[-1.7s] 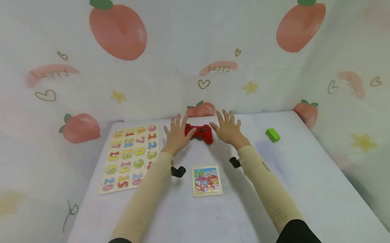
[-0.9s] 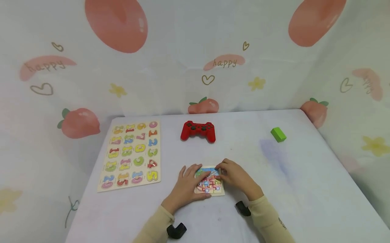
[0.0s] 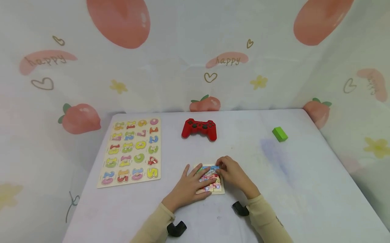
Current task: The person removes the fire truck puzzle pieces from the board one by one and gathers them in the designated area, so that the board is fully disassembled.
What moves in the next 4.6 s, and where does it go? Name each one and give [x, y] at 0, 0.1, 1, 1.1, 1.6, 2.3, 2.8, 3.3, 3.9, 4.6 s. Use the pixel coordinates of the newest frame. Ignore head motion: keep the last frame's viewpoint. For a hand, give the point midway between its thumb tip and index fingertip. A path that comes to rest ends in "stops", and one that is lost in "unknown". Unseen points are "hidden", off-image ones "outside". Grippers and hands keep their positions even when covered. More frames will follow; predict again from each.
blue sky and ladder corner puzzle piece: [216, 169] [215, 169] [237, 164] [244, 164] [256, 161] stops
right hand: [215, 169] [215, 168] [237, 161] [245, 161] [256, 158] [255, 158] [232, 169] [218, 180] [218, 180] [217, 176]

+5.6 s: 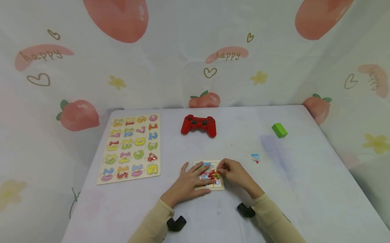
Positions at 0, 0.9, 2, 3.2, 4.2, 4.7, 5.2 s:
red and yellow hose puzzle piece: [215, 175] [261, 169] [258, 170] stops
left hand: [211, 187] [211, 186] [211, 186] [207, 176] stops
right hand: [217, 171] [265, 167] [260, 167] [218, 182] [218, 182] [217, 178] [218, 178]

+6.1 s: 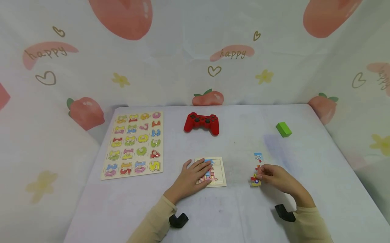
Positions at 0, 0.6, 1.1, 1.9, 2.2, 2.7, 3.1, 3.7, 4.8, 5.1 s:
yellow corner puzzle piece with wheel: [255, 181] [269, 182] stops
right hand: [257, 178] [269, 180] [268, 180] [229, 179] [216, 178] [212, 166] [212, 167] [212, 166] [211, 162] [211, 162]

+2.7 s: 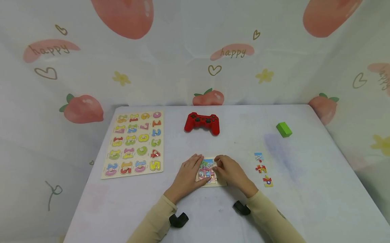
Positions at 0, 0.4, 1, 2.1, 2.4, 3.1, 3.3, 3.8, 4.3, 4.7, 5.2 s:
blue and green edge puzzle piece: [209, 162] [209, 162] [209, 163] [209, 162] [208, 162] [208, 162] [208, 162] [217, 155] [245, 155] stops
right hand: [213, 166] [212, 166] [212, 166] [211, 162] [211, 162] [211, 162] [211, 162] [221, 155] [249, 154] [249, 155] [236, 158]

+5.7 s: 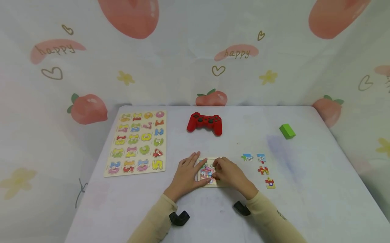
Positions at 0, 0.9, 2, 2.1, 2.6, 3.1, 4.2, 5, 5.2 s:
red and blue center puzzle piece: [211, 171] [212, 172] [249, 169] stops
red edge puzzle piece with wheel: [213, 182] [213, 182] [213, 182] [213, 182] [213, 182] [212, 181] [212, 181] [252, 180] [253, 182]
right hand: [212, 173] [212, 168] [250, 166] [250, 166] [241, 167] [215, 179] [214, 178] [255, 177] [257, 180]

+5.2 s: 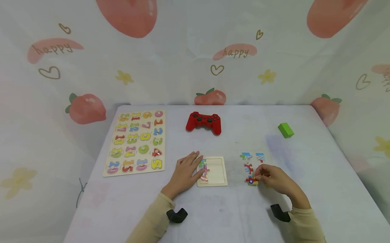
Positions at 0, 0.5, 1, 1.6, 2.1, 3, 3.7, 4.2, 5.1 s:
green tree corner puzzle piece: [203, 163] [203, 163] [203, 163] [203, 163] [203, 163] [204, 163] [233, 154] stops
right hand: [256, 178] [255, 180] [241, 173] [207, 169] [204, 167] [206, 165] [236, 157] [236, 158] [204, 173]

